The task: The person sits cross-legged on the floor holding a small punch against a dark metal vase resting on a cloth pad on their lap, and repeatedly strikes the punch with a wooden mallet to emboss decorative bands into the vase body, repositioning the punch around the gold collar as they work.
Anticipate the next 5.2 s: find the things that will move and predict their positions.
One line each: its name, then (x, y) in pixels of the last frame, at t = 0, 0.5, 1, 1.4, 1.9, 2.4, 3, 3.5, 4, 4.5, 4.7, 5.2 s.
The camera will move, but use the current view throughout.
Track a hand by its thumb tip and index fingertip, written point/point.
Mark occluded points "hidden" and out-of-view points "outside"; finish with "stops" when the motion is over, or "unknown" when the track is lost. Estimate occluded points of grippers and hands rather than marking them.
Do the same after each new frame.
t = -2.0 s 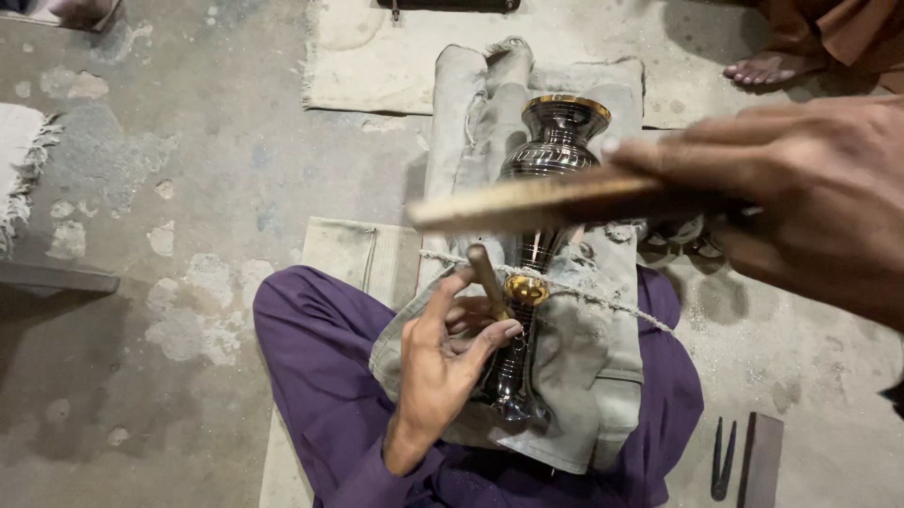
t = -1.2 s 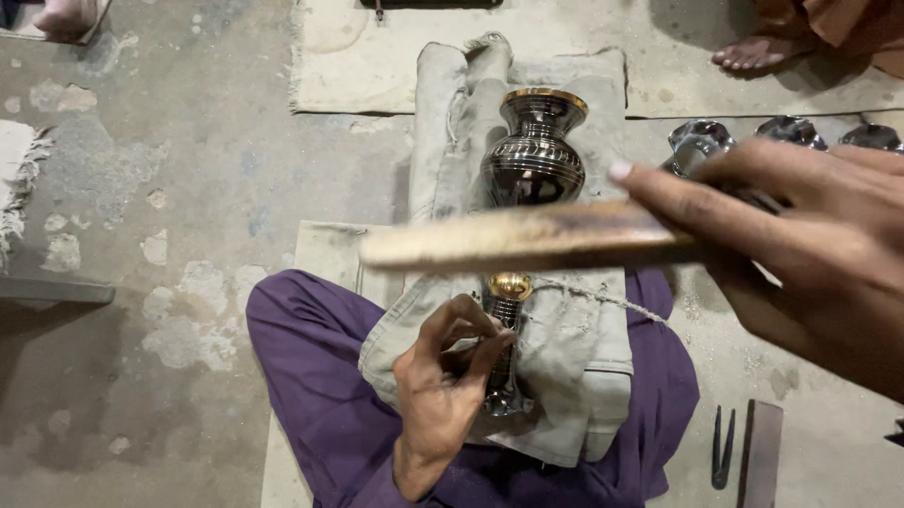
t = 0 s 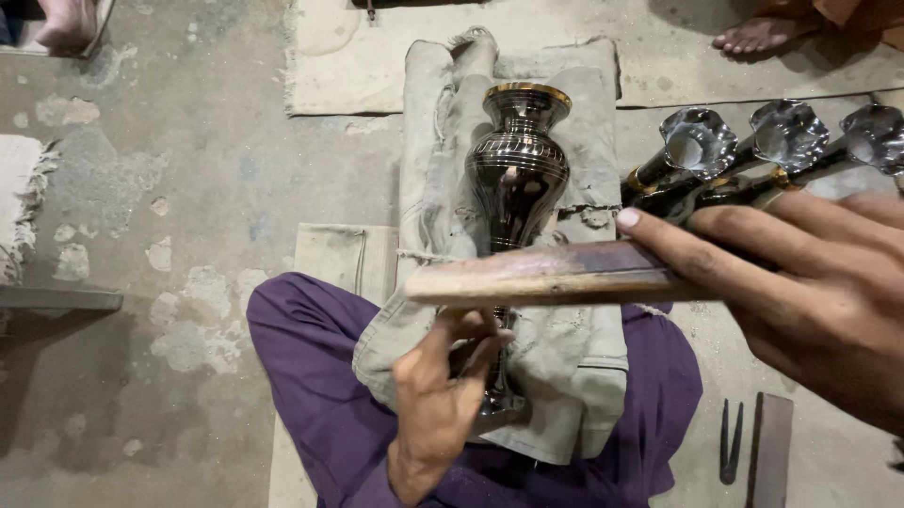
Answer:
flat wooden mallet: (614, 274) (659, 233) (683, 210) (698, 267) (727, 327) (734, 369) (655, 269) (615, 213) (596, 224) (645, 227) (652, 275) (681, 350)
small wooden-handled punch: (475, 325) (498, 305) (523, 294) (548, 298) (565, 309) (577, 340) (471, 284) (479, 291) (466, 296) (530, 298) (568, 316) (570, 321)
left hand: (484, 335)/(477, 291) (502, 337)/(488, 289) (500, 329)/(512, 269) (511, 331)/(542, 276) (525, 335)/(552, 301) (513, 344)/(586, 317) (488, 318)/(466, 267) (484, 324)/(469, 273) (490, 330)/(457, 278) (511, 335)/(530, 280) (521, 339)/(564, 296) (527, 330)/(563, 308)
right hand: (709, 286)/(643, 215) (755, 285)/(723, 185) (716, 295)/(701, 213) (707, 332)/(720, 264) (669, 391)/(689, 332) (665, 403)/(704, 355) (691, 323)/(686, 250) (689, 222)/(636, 174) (677, 230)/(594, 175) (694, 298)/(691, 215) (665, 334)/(665, 269) (650, 388)/(661, 356)

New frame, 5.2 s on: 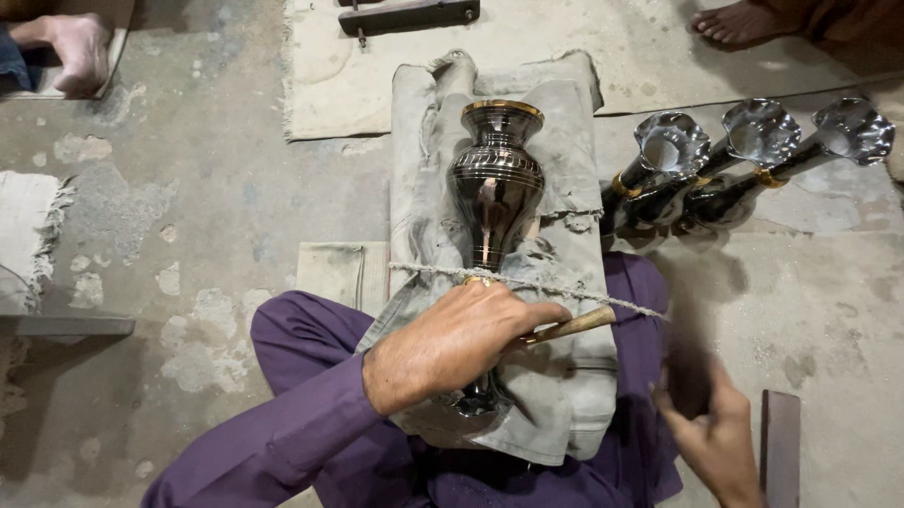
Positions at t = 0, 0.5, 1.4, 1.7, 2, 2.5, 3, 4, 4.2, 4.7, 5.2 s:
flat wooden mallet: (688, 353) (653, 366) (648, 266) (667, 236) (684, 261) (699, 296) (764, 331) (585, 187) (592, 244) (480, 423) (540, 336)
small wooden-handled punch: (568, 327) (573, 329) (511, 302) (513, 300) (521, 300) (552, 305) (469, 282) (485, 305) (457, 305) (412, 305) (410, 301)
left hand: (526, 338)/(561, 314) (513, 332)/(559, 319) (495, 339)/(497, 294) (496, 340)/(502, 286) (505, 340)/(504, 287) (509, 337)/(540, 301) (481, 320)/(464, 257) (501, 339)/(477, 288) (483, 333)/(442, 280) (455, 314)/(432, 292) (453, 314)/(413, 276)
right hand: (659, 393)/(668, 360) (653, 414)/(665, 380) (715, 304)/(691, 233) (704, 304)/(695, 228) (703, 323)/(685, 252) (690, 370)/(695, 305) (699, 380)/(728, 322) (689, 241)/(645, 169) (681, 268)/(638, 214) (549, 431)/(536, 388) (548, 407)/(539, 347)

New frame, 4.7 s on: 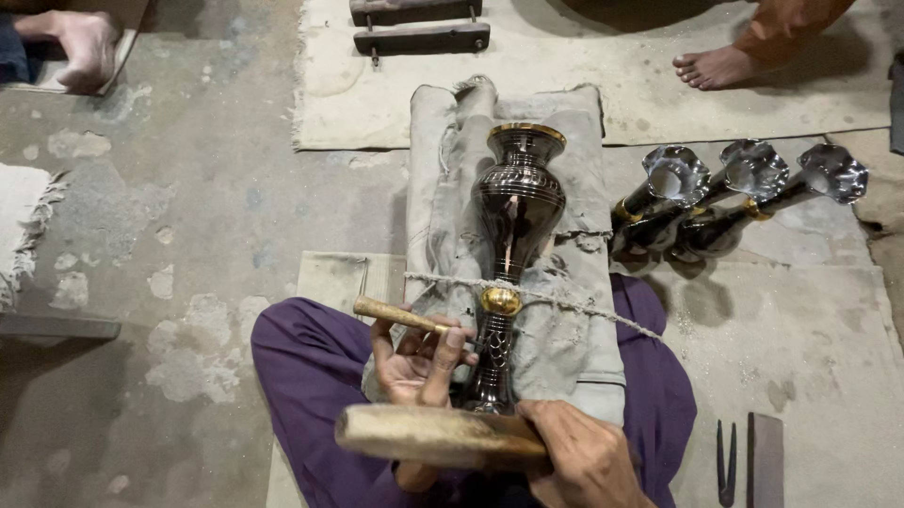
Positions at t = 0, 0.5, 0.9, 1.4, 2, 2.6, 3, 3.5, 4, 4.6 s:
flat wooden mallet: (473, 440) (536, 353) (744, 368) (660, 256) (654, 239) (622, 198) (604, 214) (614, 250) (646, 259) (646, 254)
small wooden-handled punch: (408, 319) (411, 314) (471, 281) (529, 294) (526, 299) (507, 296) (497, 295) (480, 298) (515, 289) (519, 294)
left hand: (451, 329)/(429, 307) (455, 329)/(415, 289) (490, 325)/(466, 255) (517, 338)/(523, 278) (516, 340)/(522, 282) (505, 338)/(506, 279) (498, 336)/(491, 280) (489, 333)/(472, 278) (510, 334)/(508, 274) (513, 336)/(513, 276)
right hand: (542, 451)/(530, 406) (543, 425)/(536, 365) (598, 385)/(630, 370) (660, 342)/(672, 282) (709, 307)/(689, 235) (693, 268)/(674, 189) (684, 269)/(653, 199) (692, 269)/(660, 209) (679, 302)/(665, 230) (682, 308)/(668, 251)

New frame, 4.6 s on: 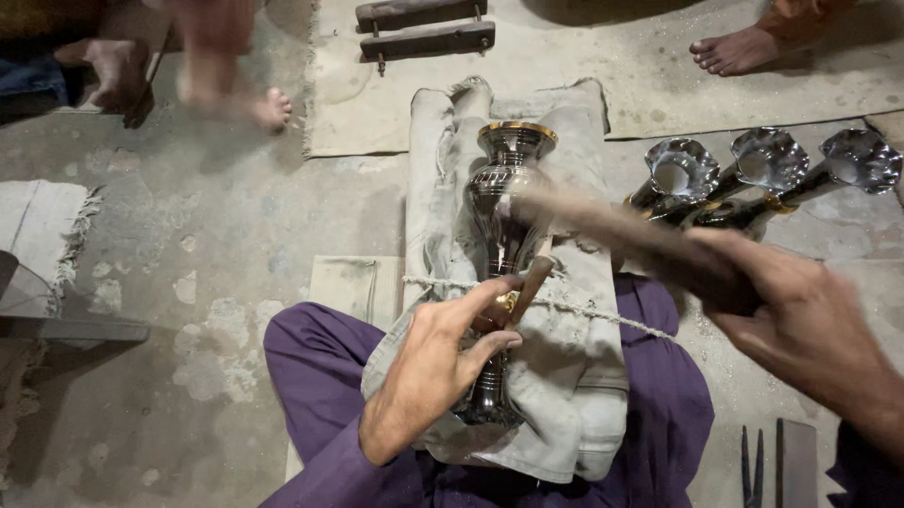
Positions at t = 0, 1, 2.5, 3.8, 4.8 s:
flat wooden mallet: (664, 251) (714, 367) (615, 227) (708, 366) (730, 207)
small wooden-handled punch: (525, 295) (573, 348) (509, 302) (585, 365) (532, 308)
left hand: (519, 337)/(519, 277) (520, 362)/(573, 327) (514, 341)/(502, 288) (527, 378)/(580, 341) (523, 352)/(528, 289)
right hand: (703, 307)/(688, 247) (678, 393)/(691, 364) (700, 268)/(653, 205) (721, 380)/(743, 359) (783, 287)/(752, 205)

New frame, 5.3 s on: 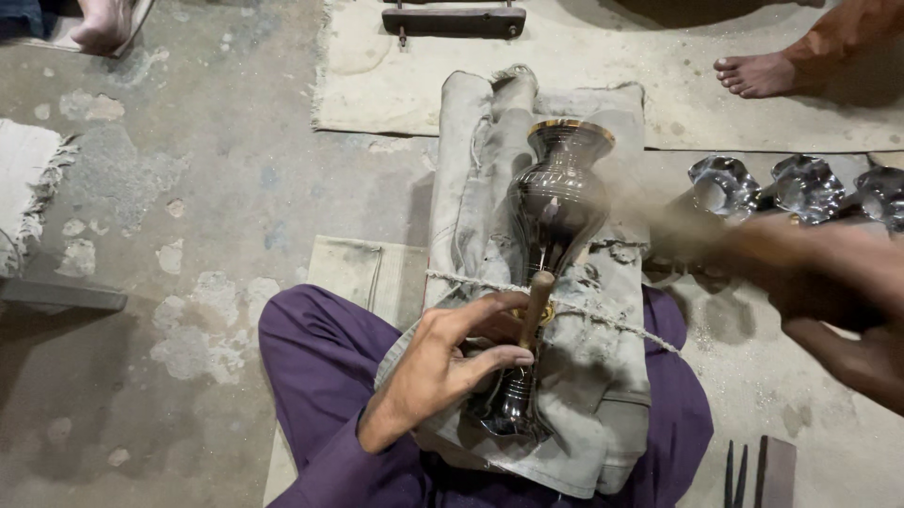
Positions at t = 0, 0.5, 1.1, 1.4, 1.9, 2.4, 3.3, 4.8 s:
flat wooden mallet: (720, 247) (663, 221) (674, 253) (682, 270) (703, 245) (788, 275) (668, 258) (655, 244)
small wooden-handled punch: (534, 313) (504, 304) (509, 307) (518, 318) (520, 325) (506, 303) (532, 311) (496, 317)
left hand: (526, 356)/(527, 302) (517, 352)/(502, 293) (513, 346)/(505, 291) (514, 355)/(512, 302) (509, 365)/(522, 306) (513, 345)/(515, 295) (523, 350)/(527, 294) (501, 360)/(491, 298)
right hand: (777, 307)/(748, 224) (747, 273)/(693, 195) (761, 280)/(683, 214) (775, 298)/(712, 236) (804, 305)/(750, 225) (726, 358)/(732, 309) (709, 340)/(704, 253) (713, 316)/(701, 231)

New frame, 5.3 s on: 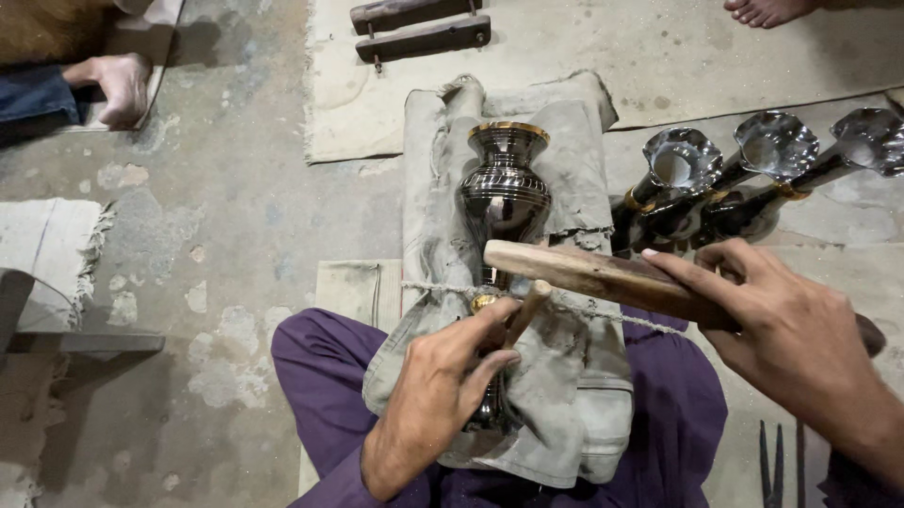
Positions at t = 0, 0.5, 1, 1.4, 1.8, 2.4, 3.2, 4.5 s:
flat wooden mallet: (671, 292) (644, 294) (664, 323) (662, 360) (677, 333) (685, 312) (706, 331) (508, 428)
small wooden-handled punch: (523, 316) (533, 319) (551, 324) (566, 341) (532, 323) (530, 316) (543, 324) hidden
dark metal vase with gold collar: (497, 237) (497, 237) (497, 237) (497, 237) (497, 237) (497, 237) (497, 237) (498, 269)
left hand: (512, 356)/(509, 298) (520, 356)/(522, 303) (520, 361)/(543, 307) (507, 361)/(559, 324) (521, 359)/(534, 303) (517, 359)/(521, 302) (528, 358)/(532, 304) (481, 425)/(475, 391)
right hand: (703, 325)/(668, 261) (699, 326)/(679, 274) (694, 373)/(691, 316) (680, 413)/(684, 365) (683, 389)/(693, 335) (724, 361)/(708, 294) (736, 373)/(719, 306) (577, 452)/(554, 396)

